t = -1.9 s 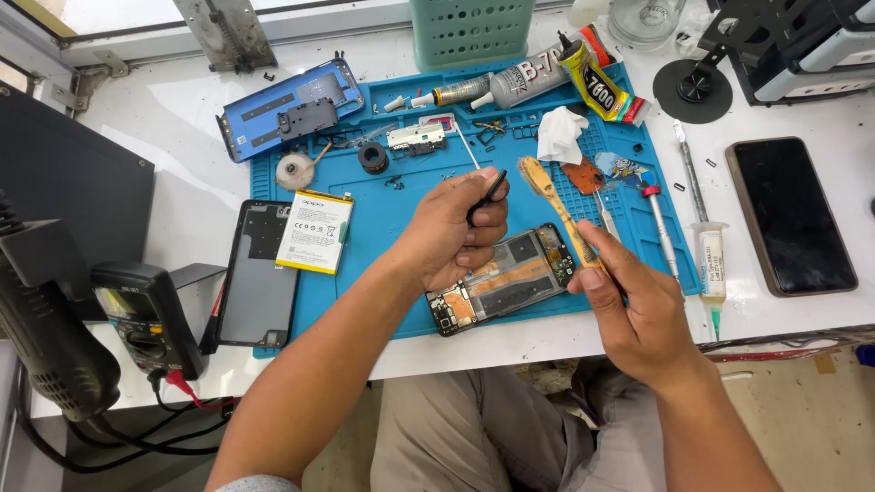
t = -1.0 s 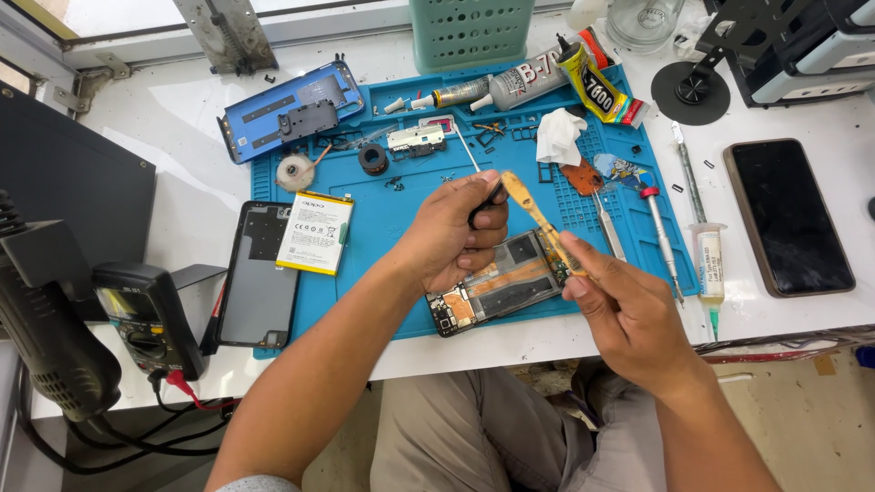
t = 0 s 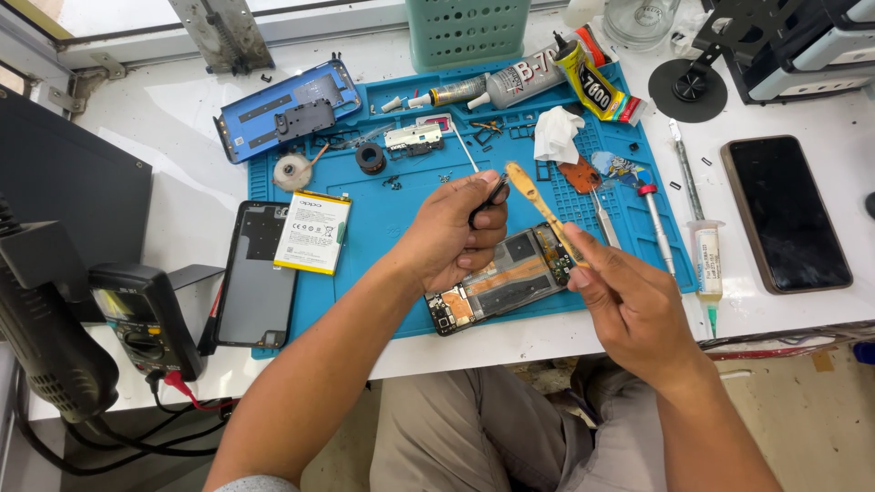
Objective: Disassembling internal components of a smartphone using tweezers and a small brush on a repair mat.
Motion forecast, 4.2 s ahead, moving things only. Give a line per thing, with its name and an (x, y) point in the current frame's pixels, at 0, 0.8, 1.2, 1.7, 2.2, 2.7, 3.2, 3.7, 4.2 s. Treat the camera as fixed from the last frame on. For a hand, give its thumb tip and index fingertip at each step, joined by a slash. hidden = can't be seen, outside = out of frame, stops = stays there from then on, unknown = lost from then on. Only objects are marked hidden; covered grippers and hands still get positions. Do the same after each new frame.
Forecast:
yellow toothbrush: (561, 234) (546, 249) (562, 234) (549, 247) (541, 246) (562, 232) (543, 250) (545, 249) (556, 234)
right hand: (581, 274)/(567, 229) (565, 287)/(550, 244) (581, 277)/(569, 229) (568, 285)/(553, 239) (565, 285)/(548, 243) (582, 274)/(571, 229) (565, 287)/(551, 244) (566, 285)/(551, 245) (573, 277)/(564, 230)

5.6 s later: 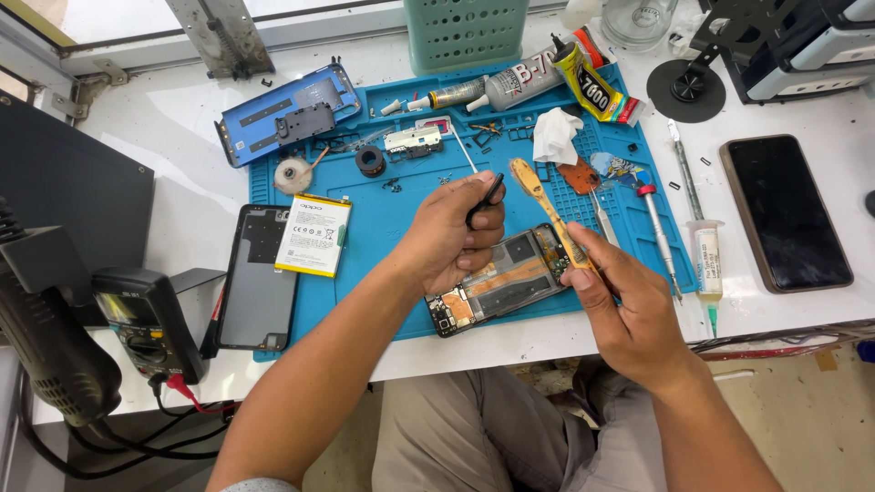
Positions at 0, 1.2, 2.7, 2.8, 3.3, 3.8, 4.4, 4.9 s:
yellow toothbrush: (563, 231) (545, 246) (551, 239) (555, 237) (552, 236) (552, 233) (576, 218) (550, 242)
black phone speaker module: (484, 200) (483, 207) (481, 213) (483, 212) (483, 210) (483, 210) (493, 196) (516, 184)
left hand: (488, 174)/(492, 196) (491, 179)/(492, 197) (489, 189)/(506, 204) (489, 188)/(504, 204) (489, 185)/(507, 202) (489, 183)/(507, 203) (495, 168)/(503, 184) (512, 192)/(514, 165)
right hand: (582, 273)/(572, 225) (570, 287)/(556, 245) (575, 281)/(561, 238) (576, 275)/(562, 232) (575, 275)/(561, 231) (576, 278)/(565, 233) (595, 271)/(592, 221) (571, 282)/(559, 240)

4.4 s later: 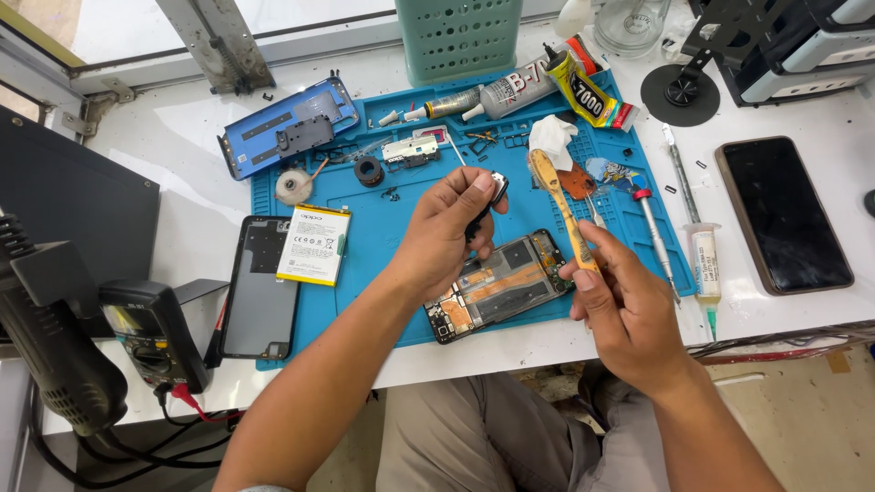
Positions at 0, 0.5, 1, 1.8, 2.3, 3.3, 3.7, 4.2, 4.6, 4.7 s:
yellow toothbrush: (570, 224) (545, 248) (576, 229) (531, 251) (537, 245) (539, 241) (543, 239) (563, 231) (569, 233) (556, 241)
black phone speaker module: (487, 204) (510, 192) (503, 192) (482, 213) (482, 219) (470, 192) (472, 198) (492, 209) stops
left hand: (488, 176)/(497, 192) (506, 200)/(508, 173) (492, 198)/(503, 176) (483, 197)/(513, 190) (490, 202)/(519, 191) (470, 180)/(495, 168) (475, 184)/(499, 172) (493, 195)/(520, 189) stops
right hand: (590, 276)/(585, 227) (566, 288)/(554, 246) (596, 275)/(587, 227) (550, 294)/(538, 251) (551, 294)/(545, 246) (560, 287)/(553, 242) (565, 289)/(557, 242) (577, 280)/(574, 229) (588, 277)/(583, 232) (579, 281)/(569, 242)

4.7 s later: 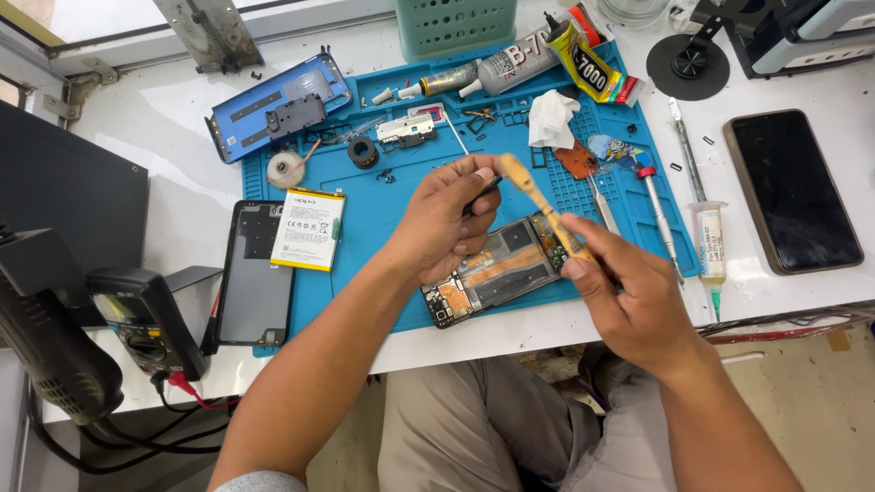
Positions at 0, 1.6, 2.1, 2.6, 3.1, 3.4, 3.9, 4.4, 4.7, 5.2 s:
yellow toothbrush: (555, 223) (596, 166) stops
black phone speaker module: (484, 191) (521, 164) (520, 173) (513, 168) (499, 189) (502, 193) (511, 180) (488, 160) (481, 148) (535, 114)
left hand: (487, 171)/(513, 168) (508, 168)/(512, 126) (507, 166)/(515, 138) (503, 167)/(502, 140) (481, 168)/(465, 170) (476, 181)/(474, 179) (482, 184)/(486, 154) (464, 160)/(465, 154) (465, 162)/(463, 160) (492, 184)/(484, 170)

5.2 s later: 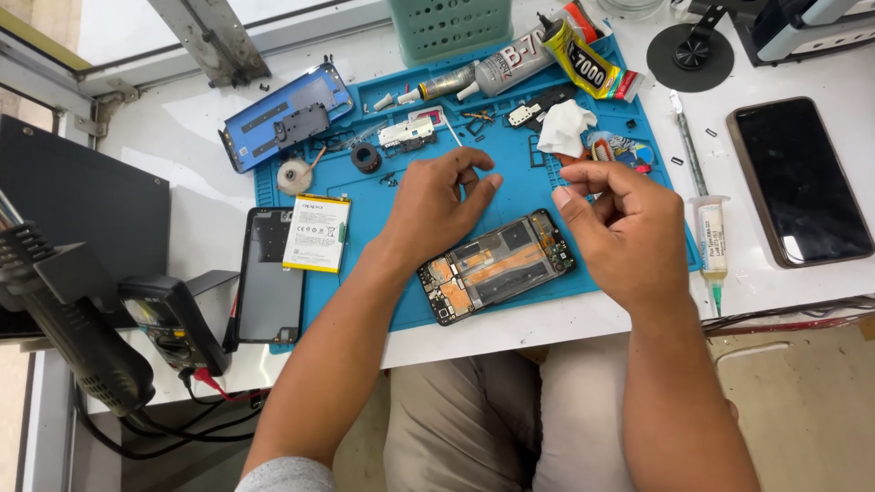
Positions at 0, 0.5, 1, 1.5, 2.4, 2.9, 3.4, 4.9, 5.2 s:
opened smartphone chassis: (496, 267) (496, 267) (505, 267) (522, 238) (520, 216) (521, 215) (521, 215) (513, 212) (515, 210)
left hand: (498, 178)/(491, 164) (497, 225)/(496, 229) (511, 223)/(514, 224) (506, 197)/(508, 201) (534, 223)/(518, 162) (539, 238)/(524, 155) (533, 236)/(555, 193) (534, 223)/(508, 165) (533, 223)/(508, 165)
right hand: (566, 190)/(566, 175) (560, 222)/(554, 198) (552, 230)/(556, 195) (555, 219)/(574, 158) (537, 235)/(569, 153) (545, 241)/(565, 157) (544, 242)/(563, 160) (543, 236)/(562, 164) (543, 237)/(567, 173)

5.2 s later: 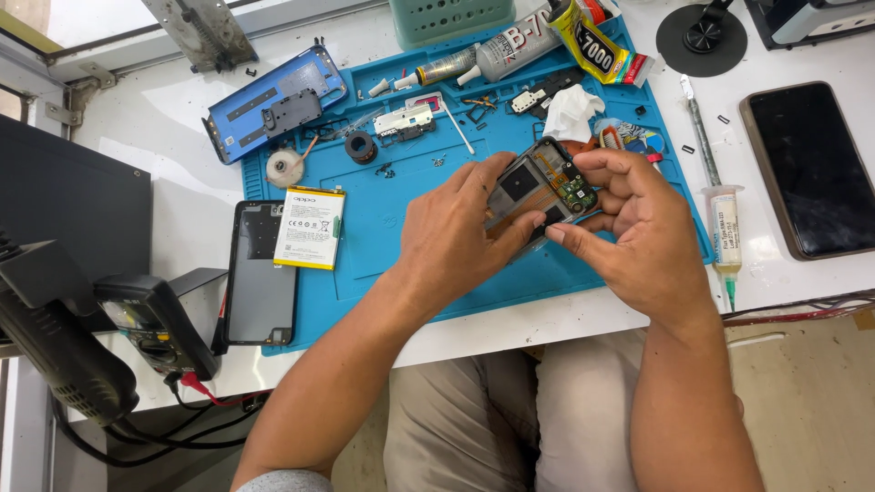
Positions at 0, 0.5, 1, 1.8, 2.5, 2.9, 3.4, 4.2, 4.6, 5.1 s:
opened smartphone chassis: (520, 202) (519, 202) (519, 203) (519, 208) (520, 210) (519, 211) (519, 209) (566, 173) (501, 150) (488, 158)
left hand: (537, 215)/(510, 154) (538, 216)/(510, 154) (538, 215)/(510, 155) (541, 222)/(518, 159) (545, 224)/(519, 160) (545, 224)/(518, 161) (543, 223)/(519, 158) (522, 193)/(486, 133) (461, 161)/(523, 130) (459, 151)/(525, 142)
right hand: (550, 231)/(575, 161) (549, 230)/(575, 166) (549, 229)/(568, 178) (571, 194)/(579, 179) (585, 193)/(587, 179) (605, 187)/(590, 174) (598, 201)/(591, 179) (650, 179)/(655, 151) (545, 223)/(574, 183) (503, 233)/(521, 208)

